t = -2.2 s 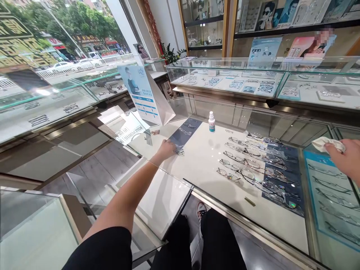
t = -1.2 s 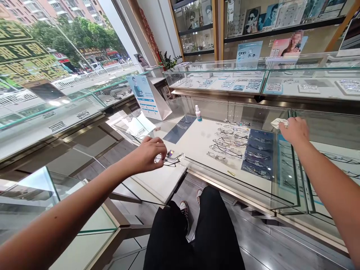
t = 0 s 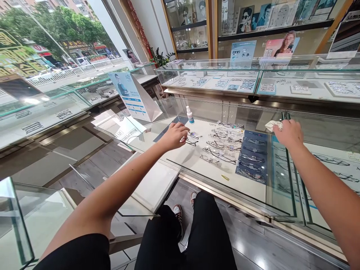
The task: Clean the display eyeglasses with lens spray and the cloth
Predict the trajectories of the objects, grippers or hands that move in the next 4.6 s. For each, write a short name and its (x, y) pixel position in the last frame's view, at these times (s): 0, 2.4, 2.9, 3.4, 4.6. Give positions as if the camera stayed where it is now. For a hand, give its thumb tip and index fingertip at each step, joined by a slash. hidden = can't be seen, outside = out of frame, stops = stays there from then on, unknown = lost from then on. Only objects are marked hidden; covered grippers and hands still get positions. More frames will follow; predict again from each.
bunch of thin-framed eyeglasses: hidden (178, 126) (177, 127) (175, 128) (159, 179)
left hand: (185, 139)/(185, 141) (174, 128)/(175, 128) (175, 129)/(173, 129) (172, 132)/(171, 132) (149, 184)/(149, 182)

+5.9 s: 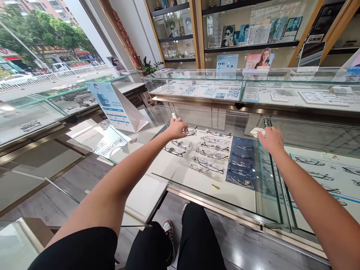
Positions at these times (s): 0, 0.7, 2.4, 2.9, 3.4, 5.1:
cream cleaning cloth: (257, 132) (257, 132) (260, 129) (270, 139) (272, 161) (274, 161)
glass-fronted display drawer: (138, 197) (138, 197) (138, 197) (131, 186) (126, 179) hidden
left hand: (185, 135)/(184, 134) (183, 137)/(187, 134) (105, 180)/(97, 169) unknown
right hand: (260, 131)/(263, 133) (260, 132)/(264, 133) (263, 131)/(265, 130) (272, 134)/(273, 135) (277, 159)/(277, 157) (286, 159)/(282, 157)

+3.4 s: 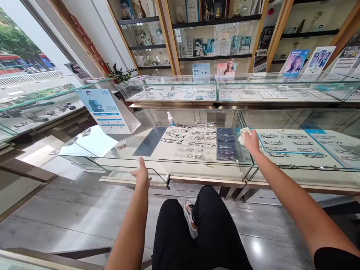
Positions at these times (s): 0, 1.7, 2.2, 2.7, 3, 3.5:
cream cleaning cloth: (244, 136) (245, 134) (243, 136) (243, 138) (241, 142) (233, 140)
glass-fronted display drawer: (130, 174) hidden hidden (139, 170) stops
right hand: (246, 133)/(246, 133) (251, 130)/(249, 130) (249, 130)/(249, 136) (245, 132)/(245, 139) (242, 137)/(245, 143) (237, 140)/(236, 140)

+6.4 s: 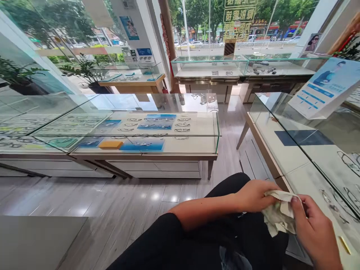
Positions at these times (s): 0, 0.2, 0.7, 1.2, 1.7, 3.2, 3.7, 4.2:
cream cleaning cloth: (280, 212) (290, 203) (343, 205) outside outside outside outside outside
left hand: (278, 197)/(284, 199) (292, 188)/(289, 194) (358, 189)/(331, 192) outside/(348, 207) outside outside outside outside
right hand: (290, 197)/(288, 201) (303, 189)/(290, 193) outside outside outside outside unknown

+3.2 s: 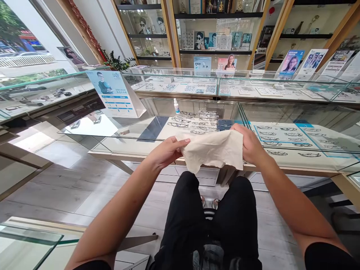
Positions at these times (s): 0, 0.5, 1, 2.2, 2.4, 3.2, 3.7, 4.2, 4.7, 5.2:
cream cleaning cloth: (214, 150) (208, 146) (209, 138) (200, 134) (200, 134) (201, 138) (211, 175) (195, 189) (196, 195) (195, 206)
left hand: (193, 140)/(188, 147) (188, 137)/(186, 135) (180, 123)/(179, 124) (171, 119)/(166, 122) (174, 124)/(166, 128) (176, 137)/(149, 136) (176, 135)/(173, 135) (192, 153)/(193, 157) (197, 171)/(194, 165) (195, 193)/(205, 164)
right hand: (230, 138)/(234, 140) (230, 135)/(238, 132) (232, 124)/(230, 119) (241, 118)/(241, 126) (234, 125)/(239, 125) (239, 116)/(238, 121) (246, 168)/(245, 177) (210, 188)/(206, 188) (194, 182)/(201, 177) (191, 192)/(195, 175)

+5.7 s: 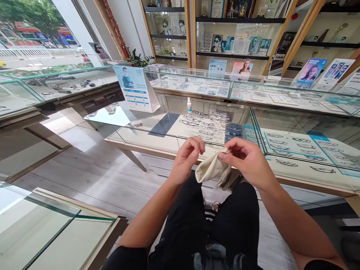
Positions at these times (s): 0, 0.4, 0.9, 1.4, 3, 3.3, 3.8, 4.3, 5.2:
cream cleaning cloth: (214, 170) (222, 158) (226, 155) (220, 154) (165, 128) (166, 128) (166, 121) stops
thin metal eyeglasses with tag: hidden hidden hidden hidden (214, 136) (216, 136) (229, 102) (225, 101) (224, 103)
left hand: (200, 153)/(198, 156) (212, 165)/(210, 158) (214, 150)/(207, 156) (213, 142)/(206, 137) (162, 116)/(161, 118) (165, 117)/(163, 118) (206, 100)/(203, 104) (225, 104)/(223, 108) (222, 104)/(218, 105)
right hand: (215, 156)/(223, 153) (223, 146)/(230, 146) (233, 141)/(236, 141) (236, 142)/(237, 145) (213, 131)/(212, 129) (216, 133)/(222, 132) (233, 100)/(230, 105) (227, 105)/(223, 106) (230, 102)/(232, 104)

